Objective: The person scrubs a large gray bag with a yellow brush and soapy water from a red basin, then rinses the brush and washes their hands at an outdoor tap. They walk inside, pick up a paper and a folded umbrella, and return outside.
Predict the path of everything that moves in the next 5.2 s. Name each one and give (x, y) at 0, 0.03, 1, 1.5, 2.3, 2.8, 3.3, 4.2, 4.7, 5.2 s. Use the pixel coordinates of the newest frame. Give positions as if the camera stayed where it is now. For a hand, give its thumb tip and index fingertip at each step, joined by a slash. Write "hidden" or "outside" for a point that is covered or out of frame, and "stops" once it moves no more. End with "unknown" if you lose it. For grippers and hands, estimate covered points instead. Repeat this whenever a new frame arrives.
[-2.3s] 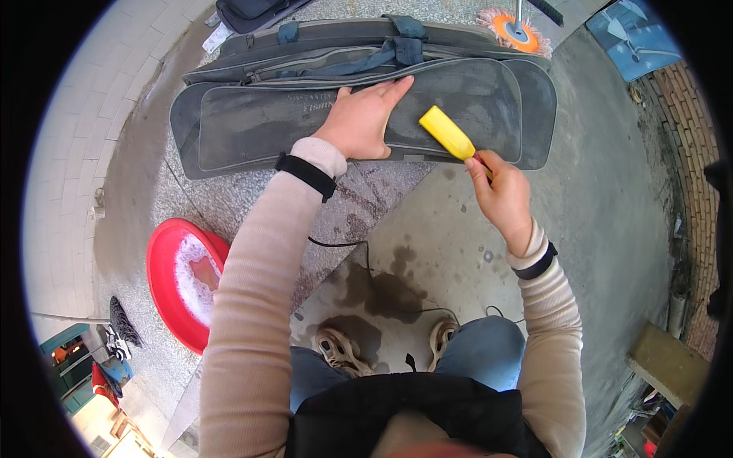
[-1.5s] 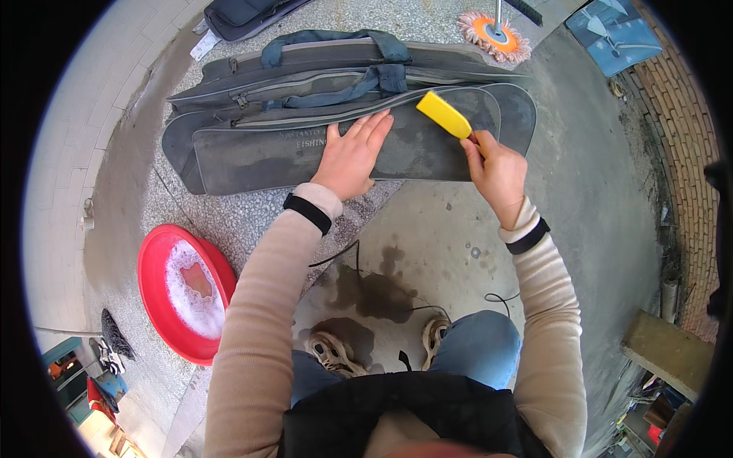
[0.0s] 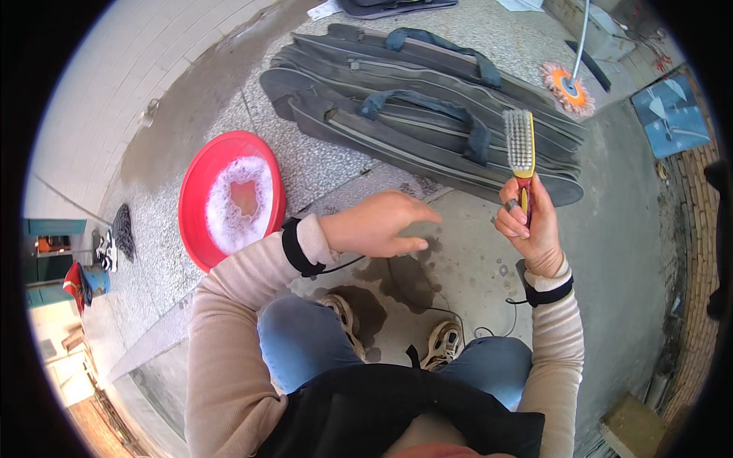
yellow scrub brush: (521, 160) (501, 153) (255, 194) (244, 184) (250, 194) (196, 183) (244, 146) (597, 226) (591, 214) (588, 205)
large gray bag: (424, 112) (424, 112) (424, 112) (424, 112) (424, 112) (424, 112) (424, 112) (432, 123) (425, 124) (422, 127)
left hand: (420, 248)/(437, 221) (408, 262)/(428, 238) (311, 279)/(310, 270) (312, 282)/(306, 272) (314, 287)/(317, 265) (315, 291)/(328, 264) (339, 277)/(356, 253) (514, 207)/(530, 208) (498, 210)/(516, 208) (494, 214)/(513, 212)
right hand: (534, 174)/(515, 194) (514, 167)/(492, 188) (277, 189)/(260, 185) (262, 176)/(249, 171) (261, 194)/(261, 189) (209, 189)/(210, 184) (269, 149)/(266, 149) (602, 253)/(595, 244) (599, 227)/(598, 218) (595, 224)/(592, 215)

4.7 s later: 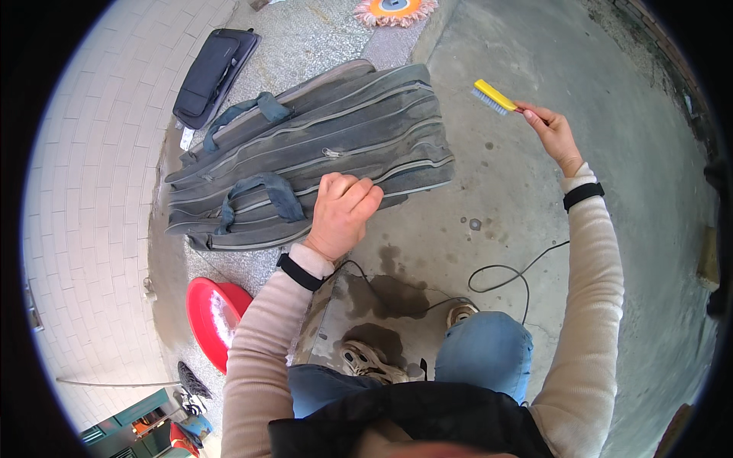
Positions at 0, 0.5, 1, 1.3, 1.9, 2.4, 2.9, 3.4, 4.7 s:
yellow scrub brush: (502, 102) (483, 100) (495, 89) (482, 99) (456, 111) (472, 92) (441, 98) (459, 148) (477, 166)
left hand: (368, 207)/(378, 192) (373, 210)/(383, 196) (386, 213)/(385, 198) (389, 127)/(384, 111) (379, 101)/(372, 98) (377, 100)/(370, 96) (374, 97)/(368, 92) (370, 96)/(364, 91) (415, 196)/(423, 189)
right hand: (522, 107)/(514, 98) (510, 112)/(499, 103) (520, 99)/(510, 89) (509, 113)/(500, 100) (475, 115)/(469, 104) (487, 102)/(480, 96) (468, 122)/(456, 114) (476, 161)/(473, 152) (490, 187)/(486, 176)

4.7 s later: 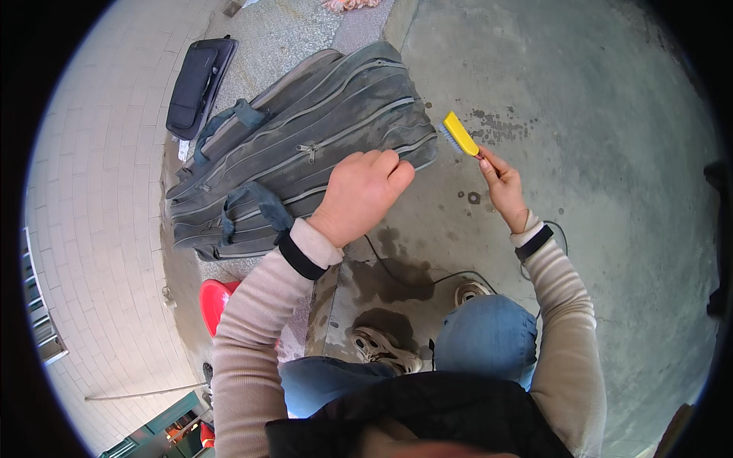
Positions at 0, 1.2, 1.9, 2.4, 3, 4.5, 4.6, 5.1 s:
yellow scrub brush: (465, 141) (445, 127) (445, 107) (451, 109) (426, 105) (447, 107) (459, 95) (416, 95)
left hand: (391, 181)/(397, 174) (389, 179)/(390, 175) (390, 116)/(376, 106) (389, 106)/(382, 102) (367, 101)/(357, 96) (386, 127)/(371, 123) (384, 119)/(371, 116) (348, 69)/(342, 70)
right hand: (481, 162)/(476, 150) (459, 126)/(449, 115) (462, 129)/(457, 118) (466, 130)/(460, 120) (444, 110)/(437, 101) (461, 119)/(459, 112) (473, 107)/(473, 99) (436, 102)/(428, 93)

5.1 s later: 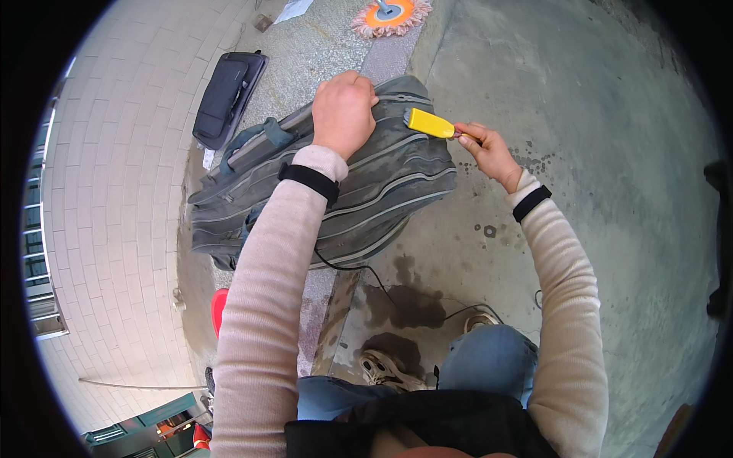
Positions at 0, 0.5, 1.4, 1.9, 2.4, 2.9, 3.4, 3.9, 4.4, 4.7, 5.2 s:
yellow scrub brush: (439, 127) (436, 105) (437, 102) (432, 103) (450, 110) (442, 104) (432, 91) (499, 99) (327, 172) (244, 317) (239, 331)
left hand: (375, 99)/(370, 99) (388, 138)/(371, 134) (382, 106)/(375, 101) (367, 96)/(363, 91) (369, 98)/(365, 94) (370, 104)/(364, 101) (370, 104)/(364, 101) (360, 190)/(363, 167) (281, 345)/(287, 337) (248, 350)/(251, 338) (250, 349)/(244, 344)
right hand: (458, 136)/(451, 126) (457, 118)/(450, 111) (457, 121)/(449, 112) (449, 107)/(441, 98) (462, 116)/(458, 111) (465, 120)/(462, 109) (457, 107)/(452, 97) (512, 121)/(493, 121) (357, 187)/(342, 207) (262, 330)/(254, 316) (265, 355)/(255, 330)

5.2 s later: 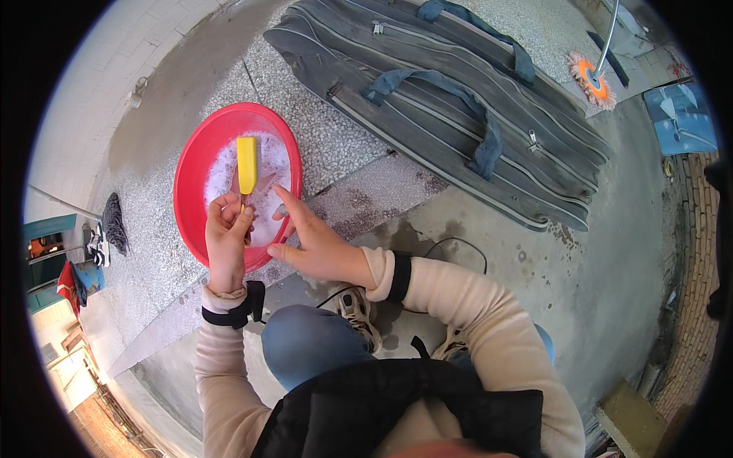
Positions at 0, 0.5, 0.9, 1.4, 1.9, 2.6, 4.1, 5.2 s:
yellow scrub brush: (246, 177) (235, 197) (254, 185) (231, 172) (242, 175) (227, 175) (184, 231) (138, 254)
large gray bag: (452, 109) (452, 109) (452, 109) (452, 109) (452, 109) (468, 73) (444, 91) (444, 91)
left hand: (248, 212)/(239, 200) (227, 224)/(232, 206) (238, 200)/(243, 181) (225, 193)/(228, 178) (233, 192)/(240, 176) (216, 190)/(223, 175) (178, 257)/(179, 234) (138, 280)/(137, 263)
right hand: (284, 238)/(288, 193) (447, 242)/(436, 239) (450, 250)/(440, 247) (451, 250)/(442, 249) (451, 251)/(440, 248) (561, 89)/(539, 83) (656, 399)/(638, 396) (678, 253)/(670, 256)

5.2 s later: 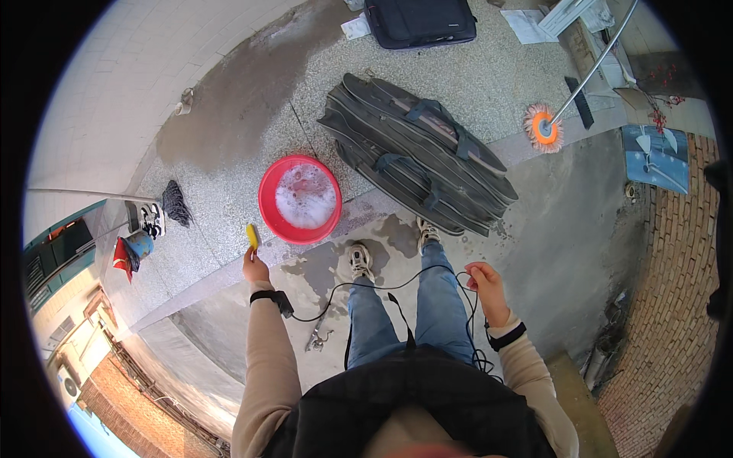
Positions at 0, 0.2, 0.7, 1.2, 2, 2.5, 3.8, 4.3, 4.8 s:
yellow scrub brush: (252, 240) (250, 237) (255, 234) (287, 213) (272, 211) (275, 183) (356, 139) (343, 136) (346, 144)
large gray bag: (418, 155) (418, 155) (418, 155) (402, 154) (397, 165) (392, 164) (399, 166) stops
left hand: (254, 254)/(251, 245) (250, 249)/(247, 240) (253, 247)/(250, 241) (285, 223)/(282, 215) (277, 227)/(271, 218) (277, 200)/(273, 190) (355, 160)/(354, 146) (339, 148)/(341, 139) (342, 161)/(343, 145)
right hand: (474, 270)/(468, 270) (498, 264)/(492, 262) (497, 235)/(493, 233) (399, 90)/(411, 87) (358, 120)/(368, 118) (368, 103)/(371, 114) (362, 123)/(368, 131) (357, 137)/(361, 142) (359, 127)/(363, 134)

